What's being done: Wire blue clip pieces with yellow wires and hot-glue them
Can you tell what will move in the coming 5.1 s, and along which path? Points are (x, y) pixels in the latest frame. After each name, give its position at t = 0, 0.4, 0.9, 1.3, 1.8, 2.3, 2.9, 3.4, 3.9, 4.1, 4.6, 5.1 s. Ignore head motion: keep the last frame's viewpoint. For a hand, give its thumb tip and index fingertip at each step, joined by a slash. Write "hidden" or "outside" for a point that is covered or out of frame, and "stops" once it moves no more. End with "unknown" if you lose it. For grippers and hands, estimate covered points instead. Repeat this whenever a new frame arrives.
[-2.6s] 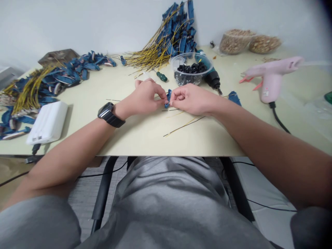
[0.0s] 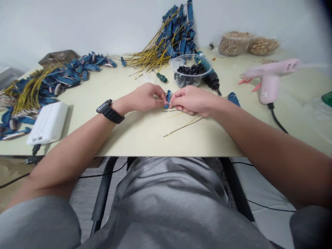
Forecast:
right hand: (165, 108)/(174, 107) (167, 108)/(173, 106) (167, 108)/(173, 107) (170, 107)/(171, 108) (170, 108)/(171, 109) (165, 108)/(172, 107) (170, 107)/(173, 107) (169, 107)/(172, 107) (172, 105)/(173, 108) stops

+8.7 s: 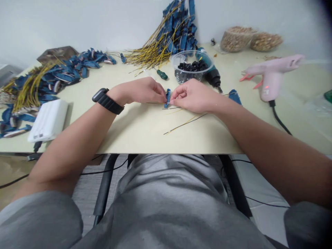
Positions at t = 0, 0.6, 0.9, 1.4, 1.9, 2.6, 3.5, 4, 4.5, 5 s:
left hand: (163, 103)/(166, 102) (165, 102)/(163, 105) (165, 102)/(165, 103) (174, 94)/(167, 93) (177, 112)/(168, 96) (174, 114)/(169, 97) (172, 114)/(171, 98) (173, 114)/(171, 98) (174, 107)/(171, 97) (169, 108)/(174, 94)
right hand: (171, 104)/(170, 106) (169, 103)/(171, 106) (176, 92)/(177, 94) (177, 92)/(177, 95) (174, 93)/(173, 94) (173, 94)/(172, 96) (175, 95)/(172, 97) (177, 94)/(172, 97) stops

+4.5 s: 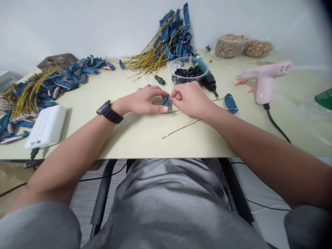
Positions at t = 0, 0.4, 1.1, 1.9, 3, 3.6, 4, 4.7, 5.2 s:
blue clip piece with yellow wires: (166, 102) (165, 103) (165, 103) (165, 103) (163, 100) (166, 101) (165, 100) (163, 96) (164, 94)
left hand: (172, 112)/(169, 102) (167, 113)/(172, 99) (167, 115)/(171, 98) (165, 117)/(170, 94) (171, 117)/(163, 98) (176, 118)/(163, 98) (158, 77)/(157, 89) (155, 74)/(161, 99) (161, 77)/(172, 103)
right hand: (175, 98)/(170, 102) (175, 98)/(170, 101) (174, 99)/(169, 101) (174, 98)/(171, 99) (172, 99)/(172, 104) (169, 102)/(171, 105) (168, 102)/(170, 103) (164, 98)/(169, 101) (164, 96)/(167, 98)

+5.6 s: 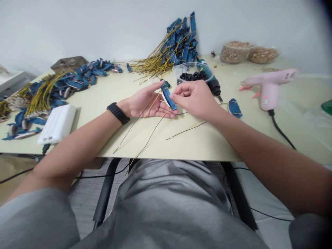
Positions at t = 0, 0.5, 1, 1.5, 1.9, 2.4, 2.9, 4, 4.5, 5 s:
left hand: (165, 78)/(175, 105) (163, 75)/(173, 100) (163, 73)/(170, 100) (162, 72)/(170, 98) (160, 71)/(170, 98) (160, 74)/(170, 98) (158, 72)/(169, 96) (160, 74)/(171, 101) (161, 73)/(171, 101) (163, 76)/(171, 99)
right hand: (168, 99)/(172, 101) (164, 84)/(174, 94) (166, 102)/(173, 101) (170, 92)/(179, 93) (171, 91)/(179, 93) (170, 92)/(177, 95) (170, 99)/(173, 98) (164, 112)/(163, 115) (162, 113)/(163, 115) unknown

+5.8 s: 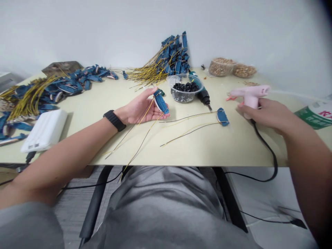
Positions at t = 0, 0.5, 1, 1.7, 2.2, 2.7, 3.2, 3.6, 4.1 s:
pink hot glue gun: (252, 95) (267, 83) (210, 84) (199, 95) stops
right hand: (238, 119)/(248, 114) (243, 98)/(242, 98) (193, 102)/(195, 100) (182, 110)/(187, 106) (177, 112)/(190, 110) (181, 112)/(192, 112) (184, 112)/(193, 111) stops

